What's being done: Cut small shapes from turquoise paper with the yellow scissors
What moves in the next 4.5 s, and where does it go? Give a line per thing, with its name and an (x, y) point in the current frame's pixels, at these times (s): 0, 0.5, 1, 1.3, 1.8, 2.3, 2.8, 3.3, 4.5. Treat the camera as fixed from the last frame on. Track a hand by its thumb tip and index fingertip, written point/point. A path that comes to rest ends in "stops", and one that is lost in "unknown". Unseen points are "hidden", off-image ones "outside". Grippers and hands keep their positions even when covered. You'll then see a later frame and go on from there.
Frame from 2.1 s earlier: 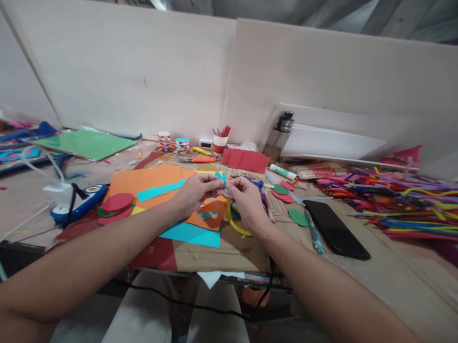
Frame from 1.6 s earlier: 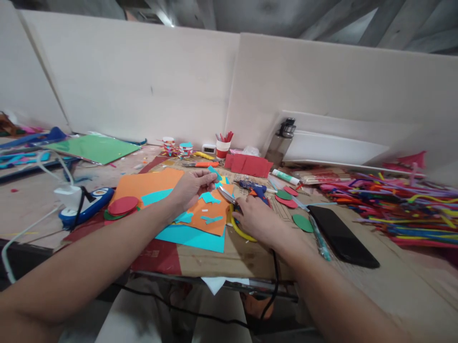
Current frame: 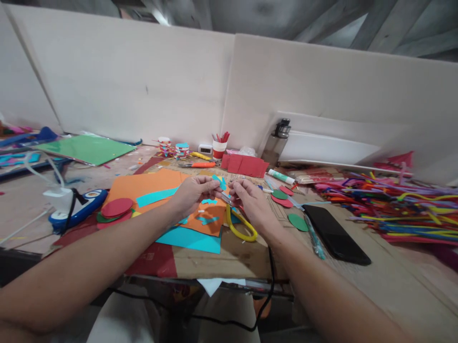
yellow-handled scissors: (235, 215) (232, 211) (228, 195) (231, 196) (231, 199) stops
small turquoise paper cutout: (220, 181) (210, 174) (205, 168) stops
left hand: (221, 182)/(218, 188) (211, 174)/(210, 177) (205, 168)/(205, 170) stops
right hand: (233, 183)/(232, 192) (239, 216)/(238, 211) (224, 205)/(219, 184) (223, 196)/(224, 192) (221, 200)/(222, 198) stops

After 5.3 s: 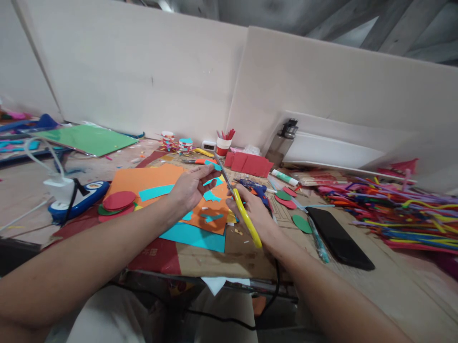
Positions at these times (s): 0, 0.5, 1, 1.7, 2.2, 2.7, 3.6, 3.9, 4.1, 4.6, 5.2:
yellow-handled scissors: (238, 200) (242, 198) (242, 199) (243, 200) (242, 200) (241, 200) (240, 201) (239, 201) (243, 201) (238, 210) (238, 218)
small turquoise paper cutout: (215, 166) (216, 168) (215, 169) (216, 169) (215, 169) (215, 169) (216, 171) (215, 172) (212, 170) (214, 171) (222, 191)
left hand: (213, 166)/(212, 167) (216, 167)/(215, 170) (216, 167)/(214, 171) (217, 168)/(214, 172) (217, 168)/(214, 173) (217, 169)/(214, 173) (220, 171)/(215, 175) (220, 171)/(216, 175) (214, 169)/(212, 173) (218, 172)/(213, 173) (224, 187)/(220, 190)

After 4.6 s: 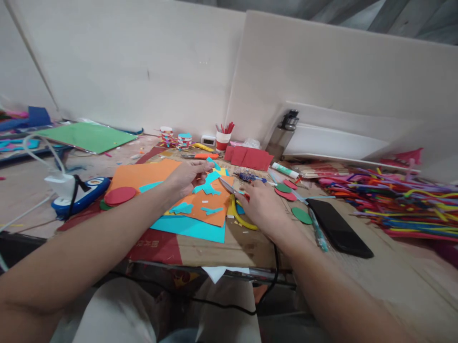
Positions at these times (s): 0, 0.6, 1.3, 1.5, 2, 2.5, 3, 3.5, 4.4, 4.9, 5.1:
small turquoise paper cutout: (213, 164) (222, 183) (217, 186) (218, 189) (216, 205) (214, 209) stops
squarish turquoise paper scrap: (210, 190) (210, 190) (210, 190) (210, 190) (210, 190) (210, 190) (211, 191) (211, 191) (205, 188) (200, 182) (207, 180)
left hand: (217, 165)/(212, 167) (224, 180)/(220, 183) (221, 183)/(215, 187) (221, 181)/(215, 191) (212, 170)/(207, 177) (207, 189)/(211, 183) (207, 194)/(210, 190) (206, 194)/(210, 189) (202, 188)/(205, 188) (209, 173)/(212, 177) (210, 175)/(218, 178)
right hand: (238, 191)/(240, 194) (227, 186)/(227, 191) (220, 190)/(220, 188) (223, 192)/(224, 190) (220, 205)/(222, 205) (220, 210)/(220, 208) (222, 203)/(220, 208) (223, 196)/(223, 200) (227, 194)/(230, 191) (226, 187)/(227, 187) (226, 186)/(227, 186)

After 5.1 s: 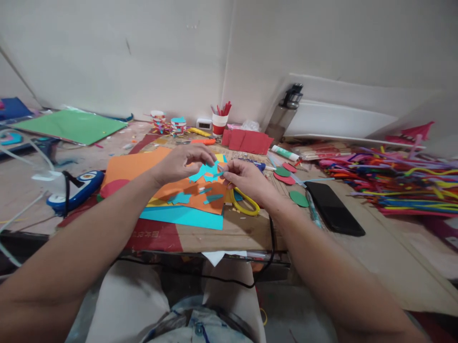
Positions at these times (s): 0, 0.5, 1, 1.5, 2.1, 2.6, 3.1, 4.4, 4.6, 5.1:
squarish turquoise paper scrap: (203, 171) (216, 166) (220, 165) (219, 164) (222, 166) (220, 163) (223, 163) (226, 156) stops
left hand: (206, 164)/(214, 167) (215, 169)/(218, 155) (220, 162)/(221, 158) (222, 165)/(220, 165) (226, 177)/(226, 176) (225, 176)/(225, 170) (227, 171)/(222, 175) (222, 166)/(221, 163) (222, 162)/(219, 164) (221, 161)/(218, 165)
right hand: (223, 175)/(224, 175) (228, 175)/(226, 176) (227, 170)/(231, 169) (229, 170)/(230, 162) (229, 171)/(231, 162) (229, 166)/(231, 171) (230, 167)/(233, 171) (226, 163)/(232, 169) stops

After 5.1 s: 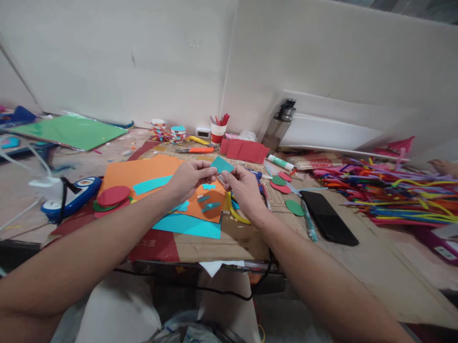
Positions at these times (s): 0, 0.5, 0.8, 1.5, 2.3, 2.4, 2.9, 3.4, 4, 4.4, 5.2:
yellow-handled scissors: (233, 206) (233, 206) (233, 206) (233, 206) (233, 206) (233, 206) (233, 206) (233, 206) (234, 199) (235, 193) (236, 183)
squarish turquoise paper scrap: (222, 166) (221, 166) (220, 167) (223, 167) (220, 166) (218, 167) (221, 166) (221, 166) (206, 158) (200, 152) (198, 144)
left hand: (219, 170)/(215, 174) (219, 170)/(215, 174) (219, 170)/(214, 174) (219, 169)/(215, 173) (218, 169)/(212, 172) (216, 169)/(210, 172) (217, 169)/(213, 171) (220, 169)/(213, 172) (205, 158)/(201, 162) (198, 155)/(194, 157) (196, 148)/(192, 151)
right hand: (221, 172)/(228, 179) (222, 171)/(230, 180) (220, 174)/(227, 182) (222, 173)/(226, 180) (221, 170)/(224, 180) (227, 166)/(224, 177) (221, 174)/(225, 178) (220, 174)/(224, 179) (237, 197)/(243, 195) (240, 201)/(240, 189) (225, 185)/(225, 179)

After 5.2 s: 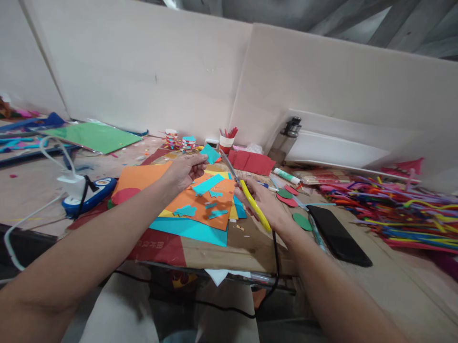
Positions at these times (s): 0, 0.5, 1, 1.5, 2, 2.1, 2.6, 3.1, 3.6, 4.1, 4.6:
squarish turquoise paper scrap: (210, 153) (215, 159) (216, 159) (216, 158) (216, 158) stops
left hand: (208, 156)/(204, 159) (210, 162)/(210, 163) (211, 162)/(211, 162) (211, 161)/(210, 162) (211, 161)/(210, 163) (211, 161)/(210, 163) (213, 162)/(210, 163) (214, 162)/(210, 165) stops
right hand: (234, 193)/(234, 187) (230, 197)/(231, 197) (230, 197)/(231, 198) (229, 198)/(232, 199) (229, 197)/(234, 200) (228, 197)/(235, 200) (229, 197)/(234, 201) (229, 196)/(232, 201) stops

